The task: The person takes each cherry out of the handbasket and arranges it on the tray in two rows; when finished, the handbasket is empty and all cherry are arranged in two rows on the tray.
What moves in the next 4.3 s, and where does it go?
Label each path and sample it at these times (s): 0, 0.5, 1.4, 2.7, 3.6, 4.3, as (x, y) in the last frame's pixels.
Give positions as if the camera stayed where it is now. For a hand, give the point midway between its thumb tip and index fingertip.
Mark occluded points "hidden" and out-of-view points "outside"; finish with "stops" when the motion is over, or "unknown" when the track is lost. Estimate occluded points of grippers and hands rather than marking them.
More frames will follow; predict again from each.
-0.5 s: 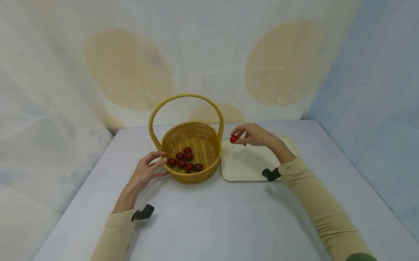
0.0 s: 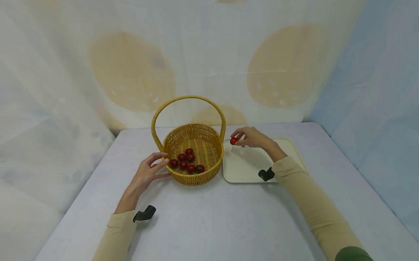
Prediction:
right hand: (234, 141) (234, 142) (231, 144) (233, 136) (213, 148) (201, 154)

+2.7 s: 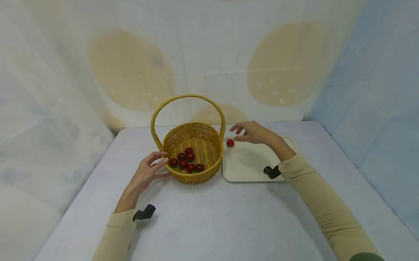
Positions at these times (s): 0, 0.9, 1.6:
right hand: (233, 135) (213, 147) (200, 153)

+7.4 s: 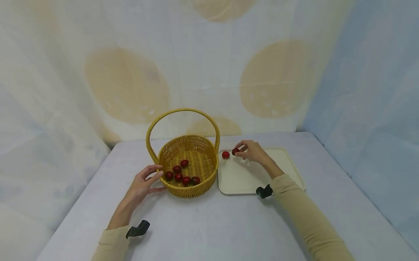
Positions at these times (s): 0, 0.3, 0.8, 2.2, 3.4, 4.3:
right hand: (236, 151) (236, 150) (235, 153) (234, 148) (214, 155) (198, 160)

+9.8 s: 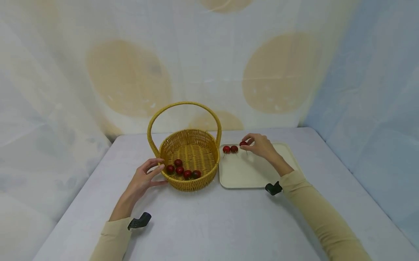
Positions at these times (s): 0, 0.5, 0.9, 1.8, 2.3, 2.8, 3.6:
right hand: (242, 144) (242, 145) (241, 146) (241, 141) (230, 145) (216, 151) (195, 160)

